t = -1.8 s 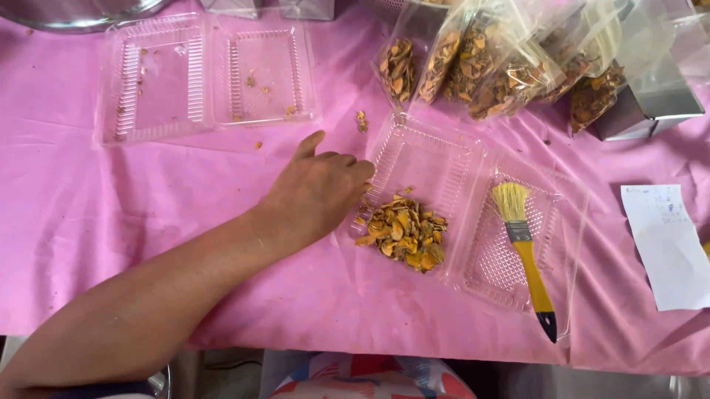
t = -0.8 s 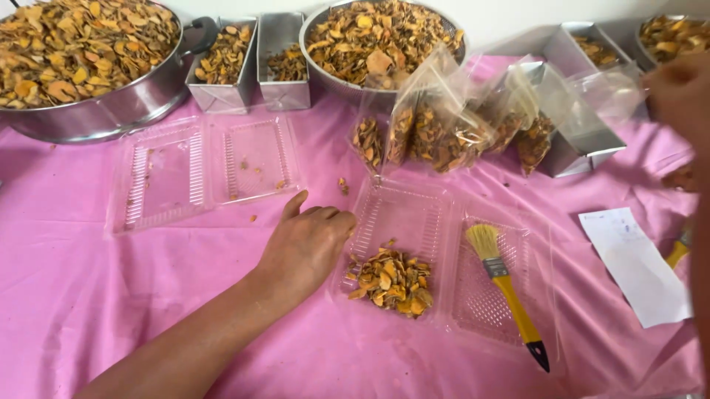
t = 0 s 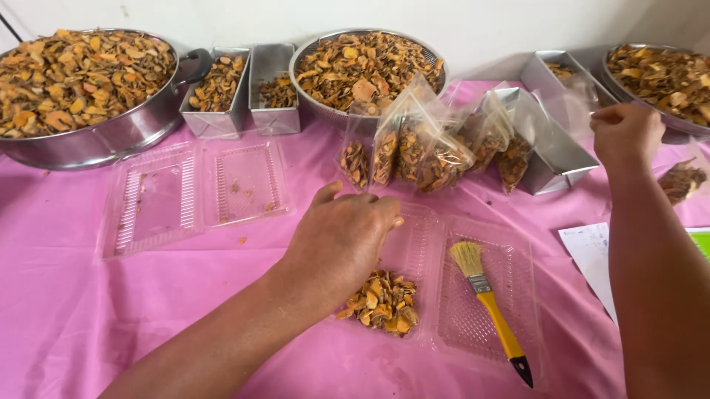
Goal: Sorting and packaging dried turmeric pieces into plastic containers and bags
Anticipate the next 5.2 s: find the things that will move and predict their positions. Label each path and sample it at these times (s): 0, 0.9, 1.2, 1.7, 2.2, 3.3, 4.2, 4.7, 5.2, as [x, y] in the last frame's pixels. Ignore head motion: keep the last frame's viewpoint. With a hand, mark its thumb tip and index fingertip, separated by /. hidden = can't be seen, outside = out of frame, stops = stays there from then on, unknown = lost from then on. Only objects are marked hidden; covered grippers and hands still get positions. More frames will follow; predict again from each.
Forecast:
small clear plastic zip bag: [579, 111] [418, 169] [402, 171] [404, 169] [411, 224] [384, 222] [400, 218] [398, 211] [403, 212]
left hand: [386, 227]/[384, 230] [401, 214]/[390, 165] [369, 167]/[364, 162] [357, 186]/[334, 160] [422, 286]/[393, 162] [371, 262]/[370, 193] [402, 290]/[374, 169] [402, 270]/[355, 152] [394, 271]/[378, 168]
right hand: [596, 122]/[595, 115] [451, 176]/[442, 171] [451, 191]/[414, 162] [452, 160]/[444, 171] [411, 199]/[409, 214] [408, 223]/[393, 218] [406, 222]/[401, 218] [428, 190]/[420, 200] [424, 189]/[430, 201]

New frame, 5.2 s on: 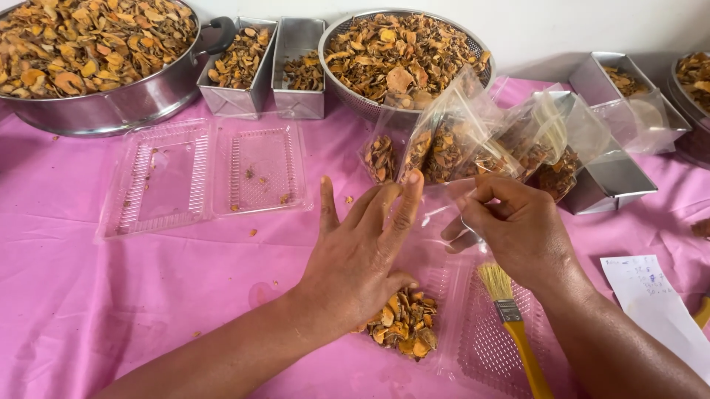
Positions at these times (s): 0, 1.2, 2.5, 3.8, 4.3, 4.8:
small clear plastic zip bag: [433, 227] [419, 229] [370, 238] [397, 238] [412, 256] [403, 260]
handful of dried turmeric slices: hidden hidden [421, 271] [398, 228] hidden hidden
left hand: [414, 288]/[414, 178] [392, 275]/[411, 176] [321, 257]/[359, 172] [401, 284]/[393, 165] [407, 320]/[402, 174] [412, 326]/[410, 181]
right hand: [459, 203]/[465, 218] [455, 216]/[453, 208] [436, 277]/[420, 272] [434, 265]/[403, 233] [466, 261]/[455, 261] [455, 283]/[424, 281]

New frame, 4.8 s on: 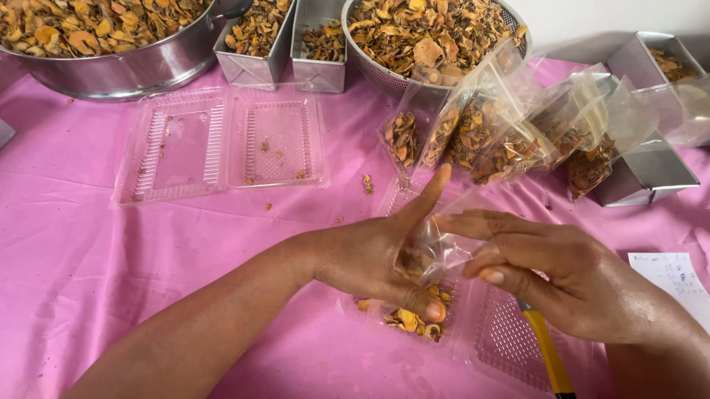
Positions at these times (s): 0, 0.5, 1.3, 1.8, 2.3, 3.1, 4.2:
small clear plastic zip bag: [430, 244] [411, 247] [405, 242] [408, 230] [409, 236] [411, 235] [415, 235]
handful of dried turmeric slices: hidden hidden hidden [460, 250] [444, 235] [424, 219] hidden
left hand: [439, 313]/[440, 162] [388, 279]/[431, 162] [371, 274]/[420, 168] [374, 240]/[425, 186] [376, 248]/[432, 191] [404, 271]/[438, 166] [415, 295]/[406, 157]
right hand: [488, 272]/[451, 267] [463, 292]/[432, 283] [438, 279]/[452, 292] [469, 262]/[454, 252] [458, 245]/[438, 231] [439, 247]/[429, 245] [452, 251]/[442, 244]

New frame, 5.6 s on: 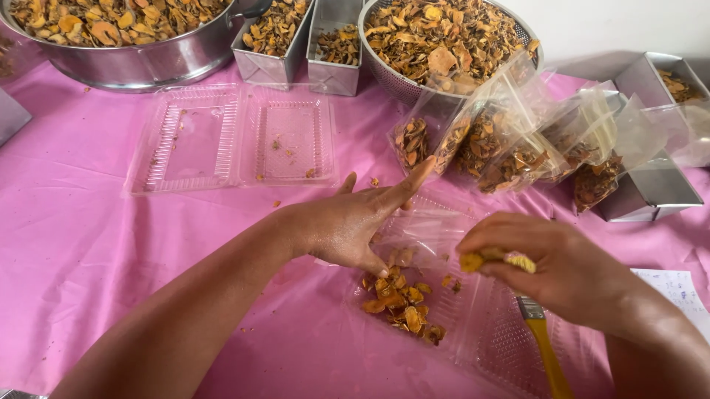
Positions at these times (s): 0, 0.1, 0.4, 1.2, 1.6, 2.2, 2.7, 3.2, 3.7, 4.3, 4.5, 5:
small clear plastic zip bag: [408, 244] [411, 245] [411, 241] [417, 240] [415, 245] [413, 239] [417, 239] [418, 234] [410, 235] [396, 230] [400, 231] [392, 233]
handful of dried turmeric slices: [477, 260] [487, 239] [445, 231] [453, 227] hidden hidden hidden hidden hidden hidden hidden hidden
left hand: [384, 281]/[427, 160] [386, 280]/[426, 160] [399, 276]/[429, 161] [398, 280]/[433, 168] [409, 272]/[434, 160] [405, 272]/[442, 164] [408, 276]/[434, 149] [406, 286]/[434, 148] [407, 286]/[437, 155] [399, 202]/[431, 186] [387, 183]/[420, 174] [389, 204]/[398, 199]
right hand: [474, 270]/[455, 254] [478, 251]/[465, 232] [460, 234]/[444, 221] [465, 230]/[457, 225] [459, 245]/[433, 233] [452, 247]/[445, 234] [442, 280]/[436, 233] [458, 239]/[446, 230] [449, 247]/[430, 245] [467, 227]/[452, 222] [469, 224]/[455, 223] [487, 239]/[480, 230]

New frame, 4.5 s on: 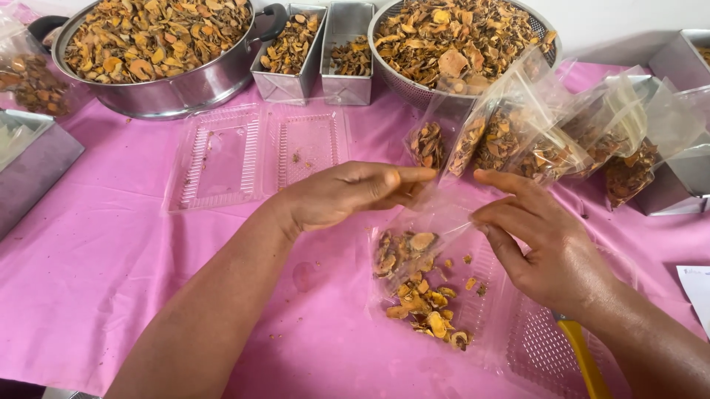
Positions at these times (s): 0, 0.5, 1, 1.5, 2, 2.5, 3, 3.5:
handful of dried turmeric slices: hidden hidden [427, 292] [513, 254] hidden hidden hidden hidden
handful of dried turmeric slices: hidden hidden hidden hidden hidden hidden [414, 300] [483, 225]
left hand: [399, 189]/[433, 178] [405, 209]/[413, 204] [406, 202]/[414, 200] [411, 199]/[418, 198] [416, 203]/[420, 204] [405, 191]/[416, 187] [402, 194]/[412, 191] [406, 194]/[413, 192]
right hand: [486, 225]/[472, 225] [506, 239]/[499, 230] [437, 321]/[419, 298] [519, 265]/[495, 241] [473, 208]/[449, 192] [490, 214]/[478, 203] [430, 298]/[400, 288] [497, 235]/[478, 224]

